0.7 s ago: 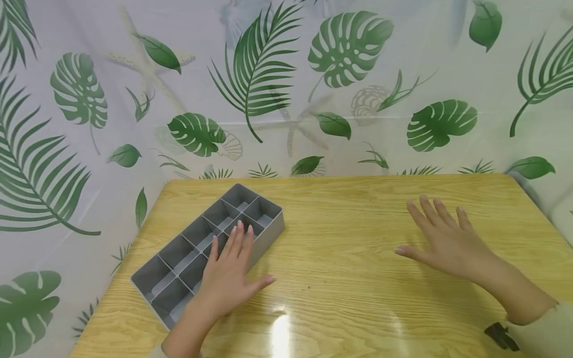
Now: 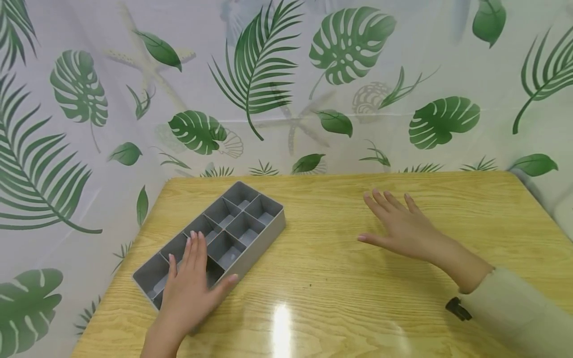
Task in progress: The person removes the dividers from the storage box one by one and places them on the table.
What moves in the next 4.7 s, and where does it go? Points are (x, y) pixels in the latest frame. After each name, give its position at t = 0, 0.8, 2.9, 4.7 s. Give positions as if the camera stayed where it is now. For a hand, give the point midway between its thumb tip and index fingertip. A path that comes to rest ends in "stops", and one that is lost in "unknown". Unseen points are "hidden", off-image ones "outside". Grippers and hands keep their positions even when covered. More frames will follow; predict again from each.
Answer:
gray compartment storage box: (214, 250) (214, 250) (234, 250) (299, 247)
gray square plastic divider: (231, 206) (231, 206) (256, 205) (332, 214)
gray square plastic divider: (253, 222) (253, 222) (276, 226) (345, 244)
left hand: (233, 249) (184, 274) (198, 279) (245, 258)
right hand: (365, 212) (328, 202) (310, 216) unknown

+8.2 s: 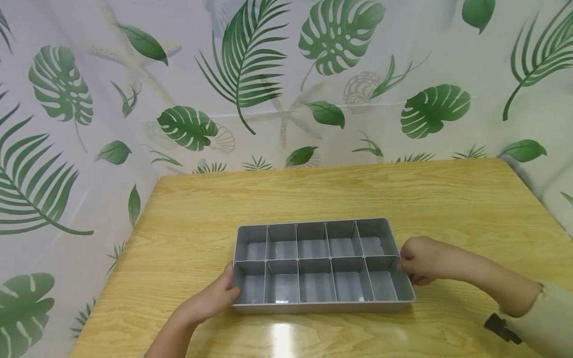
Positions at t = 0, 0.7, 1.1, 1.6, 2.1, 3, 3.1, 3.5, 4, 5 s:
right hand: (402, 265) (402, 254) (404, 239) (383, 231) (366, 233) (362, 239) stops

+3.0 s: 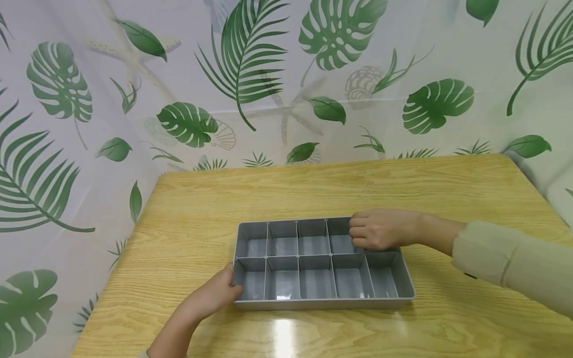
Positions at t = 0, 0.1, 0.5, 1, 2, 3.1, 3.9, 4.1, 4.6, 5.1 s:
left hand: (253, 267) (253, 267) (253, 267) (253, 267) (251, 268) (289, 247) (320, 246) (322, 249) (319, 250) (318, 246)

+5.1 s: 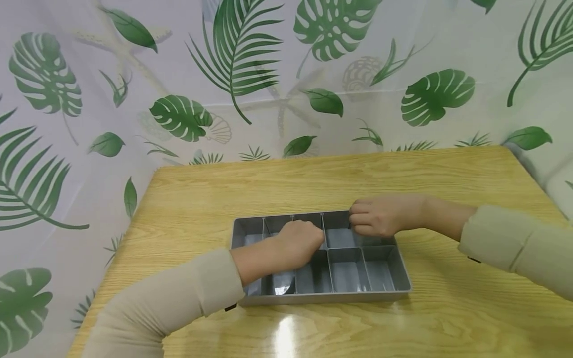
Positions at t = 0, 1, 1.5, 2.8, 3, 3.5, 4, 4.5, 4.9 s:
gray square plastic divider: (355, 230) (360, 228) (363, 215) (376, 184) (378, 176) (385, 164) (392, 164) (390, 171) (389, 169)
left hand: (315, 242) (319, 243) (320, 244) (245, 240) (241, 249) (245, 259) (252, 266) stops
right hand: (361, 224) (367, 217) (372, 204) (390, 176) (393, 173) (402, 164) (405, 166) (401, 173) (395, 176)

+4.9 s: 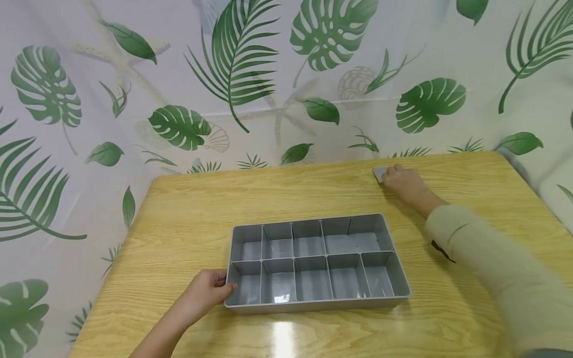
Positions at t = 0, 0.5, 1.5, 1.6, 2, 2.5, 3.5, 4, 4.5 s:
right hand: (392, 181) (390, 183) (396, 185) (397, 183) (389, 184) (372, 188) (373, 264) (370, 271) (369, 276)

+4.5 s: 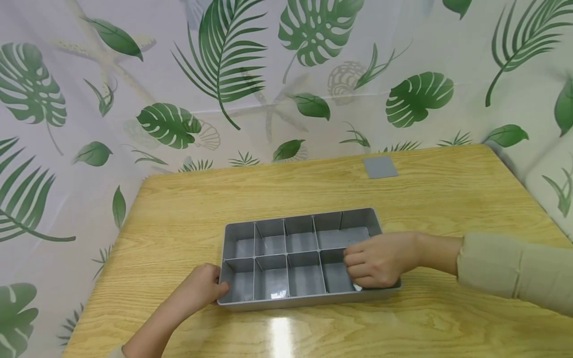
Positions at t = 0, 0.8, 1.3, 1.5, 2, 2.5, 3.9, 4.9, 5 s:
gray square plastic divider: (357, 272) (357, 272) (357, 271) (358, 271) (359, 268) (357, 249) (382, 163) (402, 165) (404, 165)
right hand: (360, 270) (362, 268) (363, 263) (364, 260) (364, 255) (367, 237) (398, 165) (424, 161) (426, 163)

